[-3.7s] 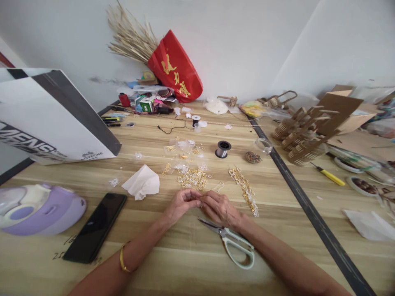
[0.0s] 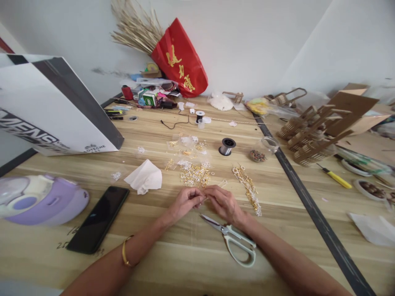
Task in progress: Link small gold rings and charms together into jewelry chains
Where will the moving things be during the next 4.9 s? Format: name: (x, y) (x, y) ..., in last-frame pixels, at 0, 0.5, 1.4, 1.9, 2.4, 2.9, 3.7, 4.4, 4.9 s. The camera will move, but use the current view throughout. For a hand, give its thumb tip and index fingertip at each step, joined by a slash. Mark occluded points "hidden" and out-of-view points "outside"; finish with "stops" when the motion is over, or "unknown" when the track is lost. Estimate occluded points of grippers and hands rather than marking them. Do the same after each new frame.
right hand: (210, 198)/(202, 195) (208, 198)/(205, 196) (207, 197)/(205, 199) (206, 196)/(204, 199) (204, 197)/(204, 200) (208, 197)/(204, 197) (207, 198)/(205, 195) (208, 202)/(203, 204) (206, 203)/(203, 203)

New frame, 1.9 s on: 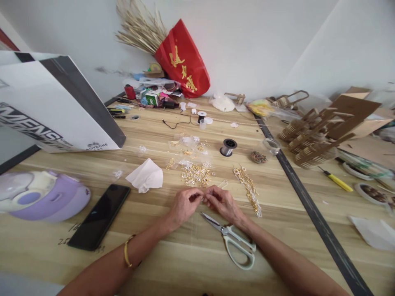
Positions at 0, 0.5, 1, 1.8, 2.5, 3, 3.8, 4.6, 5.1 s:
right hand: (207, 196)/(205, 199) (205, 196)/(205, 200) (209, 197)/(205, 197) (208, 198)/(206, 195) (209, 202)/(204, 203) (206, 202)/(203, 203) (208, 198)/(206, 198) (209, 204)/(200, 195) (208, 204)/(202, 197)

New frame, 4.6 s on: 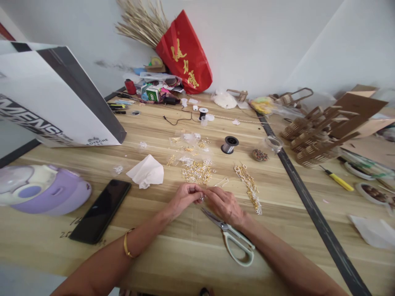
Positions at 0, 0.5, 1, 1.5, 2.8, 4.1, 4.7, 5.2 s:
right hand: (209, 200)/(201, 191) (209, 201)/(202, 194) (208, 202)/(201, 193) (208, 202)/(202, 195) (210, 197)/(204, 194) (209, 193)/(208, 195) stops

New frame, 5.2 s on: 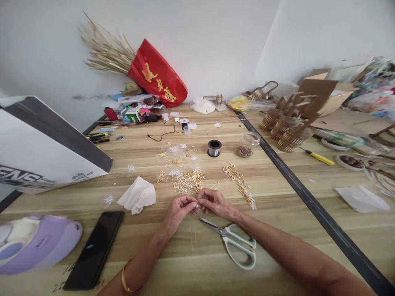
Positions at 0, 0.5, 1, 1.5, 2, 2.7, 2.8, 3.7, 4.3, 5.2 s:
right hand: (198, 201)/(200, 203) (204, 196)/(203, 191) (199, 205)/(197, 197) (199, 208)/(196, 199) (199, 204)/(197, 205) (199, 206)/(198, 208) (199, 206)/(199, 209) (198, 205)/(199, 208) (199, 204)/(200, 207) (201, 201)/(202, 205)

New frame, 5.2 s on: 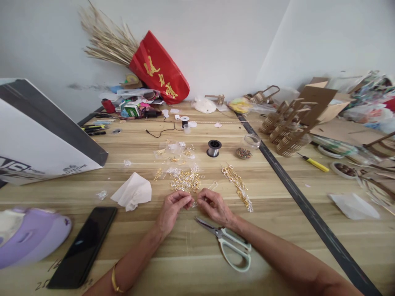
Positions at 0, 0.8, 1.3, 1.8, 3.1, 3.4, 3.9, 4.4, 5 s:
left hand: (193, 199)/(191, 199) (194, 206)/(196, 208) (194, 206)/(196, 208) (194, 208)/(197, 212) (194, 209)/(200, 207) (195, 209)/(198, 209) (195, 207)/(196, 208) (193, 205)/(194, 207) (193, 204)/(194, 206)

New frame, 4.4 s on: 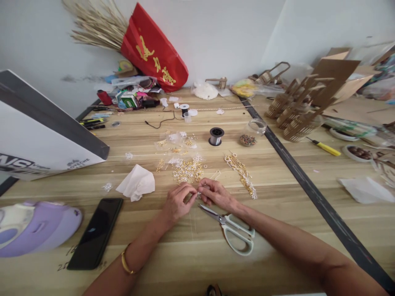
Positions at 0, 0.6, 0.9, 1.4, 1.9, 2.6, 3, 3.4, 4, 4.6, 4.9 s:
right hand: (198, 188)/(200, 191) (197, 195)/(198, 196) (197, 196)/(198, 195) (199, 197)/(200, 198) (200, 194)/(201, 195) stops

